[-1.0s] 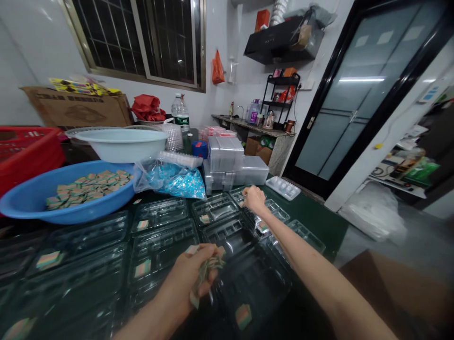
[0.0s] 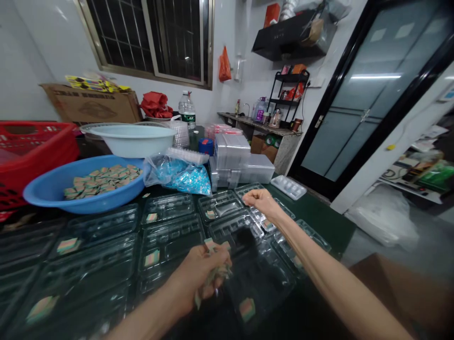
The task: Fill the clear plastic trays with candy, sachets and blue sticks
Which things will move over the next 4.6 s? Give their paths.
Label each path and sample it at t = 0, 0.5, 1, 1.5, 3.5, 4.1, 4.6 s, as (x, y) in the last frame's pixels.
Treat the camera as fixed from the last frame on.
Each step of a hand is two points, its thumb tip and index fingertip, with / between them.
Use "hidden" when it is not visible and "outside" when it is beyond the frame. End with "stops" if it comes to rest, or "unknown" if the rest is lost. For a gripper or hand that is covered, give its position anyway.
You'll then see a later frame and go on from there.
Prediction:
handful of small wrapped candies: (215, 271) (216, 285) (215, 275) (211, 273) (202, 262) (208, 260) (209, 268)
left hand: (230, 250)/(228, 259) (234, 254)/(234, 265) (227, 246)/(229, 253) (224, 244)/(225, 249) (208, 237)/(212, 240) (210, 241)/(216, 235) (219, 242)/(220, 248)
right hand: (242, 201)/(239, 205) (224, 249)/(224, 248) (234, 245)/(235, 246) (257, 196)/(257, 200) unknown

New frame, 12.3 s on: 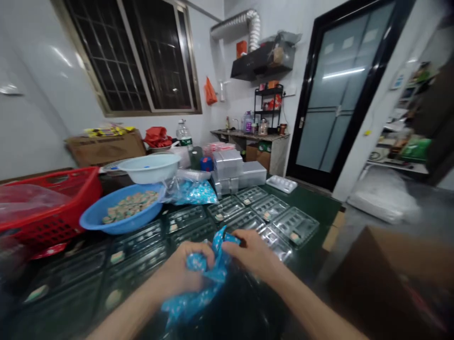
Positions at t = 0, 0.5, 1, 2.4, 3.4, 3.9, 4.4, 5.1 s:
bunch of blue sachets: (201, 280) (222, 257) (233, 256) (237, 256) (220, 250) (203, 255) (203, 266) (182, 269)
blue sachet: hidden (265, 229) (301, 226) stops
blue sachet: hidden hidden hidden hidden hidden hidden (226, 239) (232, 208)
left hand: (207, 284)/(209, 271) (227, 247)/(226, 246) (243, 249)/(240, 248) (246, 249)/(242, 245) (225, 239)/(222, 237) (211, 235)/(207, 234) (211, 242)/(208, 241) (195, 243)/(189, 240)
right hand: (227, 241)/(229, 250) (275, 220)/(277, 228) (308, 219)/(305, 217) (278, 199)/(279, 199) (260, 183)/(261, 184) (244, 198)/(242, 196) (217, 250)/(217, 244) (233, 200)/(235, 203)

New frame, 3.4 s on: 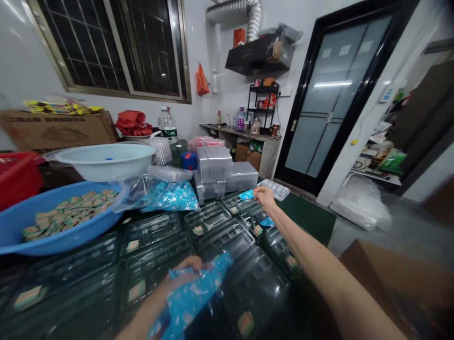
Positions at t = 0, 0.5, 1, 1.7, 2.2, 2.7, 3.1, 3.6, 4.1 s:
bunch of blue sachets: (193, 295) (162, 311) (158, 339) (127, 333) (123, 337) outside (163, 336) outside outside
blue sachet: (247, 195) (249, 200) (251, 205) stops
blue sachet: hidden (220, 269) (220, 269) (220, 269) (220, 269) (220, 269) (220, 269) (220, 269) (221, 282)
blue sachet: hidden hidden (204, 285) (218, 219) (215, 219) (220, 221) stops
blue sachet: hidden hidden hidden hidden hidden (180, 297) (216, 274) (236, 246) hidden
left hand: (202, 276)/(198, 271) (180, 272)/(174, 269) (178, 291)/(174, 285) (156, 281)/(148, 275) (153, 282)/(146, 275) (172, 288)/(167, 276) (194, 285)/(188, 277) unknown
right hand: (252, 190)/(253, 190) (232, 209)/(230, 206) (185, 311)/(186, 294) (218, 209)/(221, 212) (217, 214)/(219, 210) (191, 286)/(190, 288) (233, 251)/(233, 254) (242, 238)/(239, 235) (222, 265)/(222, 254)

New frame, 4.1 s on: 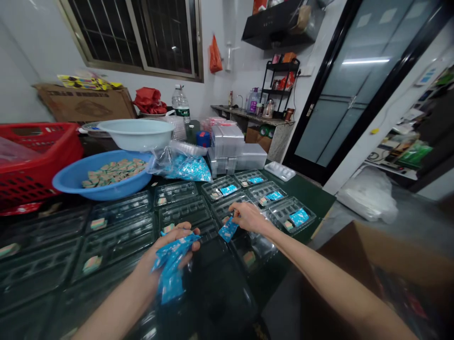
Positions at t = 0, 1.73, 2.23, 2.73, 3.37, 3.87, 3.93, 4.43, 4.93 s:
bunch of blue sachets: (172, 263) (175, 270) (161, 281) (136, 298) (136, 320) outside outside (111, 335) (128, 300)
blue sachet: (228, 230) (269, 245) stops
blue sachet: hidden hidden hidden (215, 264) (229, 323) stops
blue sachet: hidden hidden hidden hidden hidden (147, 321) (175, 287) (201, 263) (201, 263)
right hand: (230, 219)/(230, 212) (165, 308)/(187, 281) (172, 305)/(172, 309) (221, 275)/(221, 274) (217, 318)/(217, 297) (182, 318)/(168, 319) (199, 284)/(191, 287) (208, 247)/(208, 241) outside

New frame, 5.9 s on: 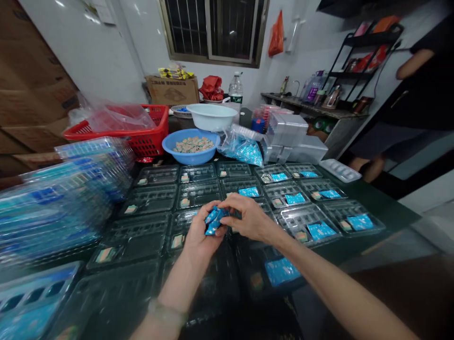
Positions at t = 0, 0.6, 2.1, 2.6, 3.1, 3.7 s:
bunch of blue sachets: (215, 220) (207, 218) (151, 218) (163, 227) (160, 241) (151, 244)
blue sachet: hidden (246, 168) (236, 174) stops
blue sachet: hidden hidden hidden (164, 221) (190, 206) (199, 198)
right hand: (223, 217)/(220, 209) (253, 162)/(252, 163) (201, 184)/(201, 187) (200, 174)/(202, 169) (199, 199)/(200, 203) (181, 221)/(189, 222)

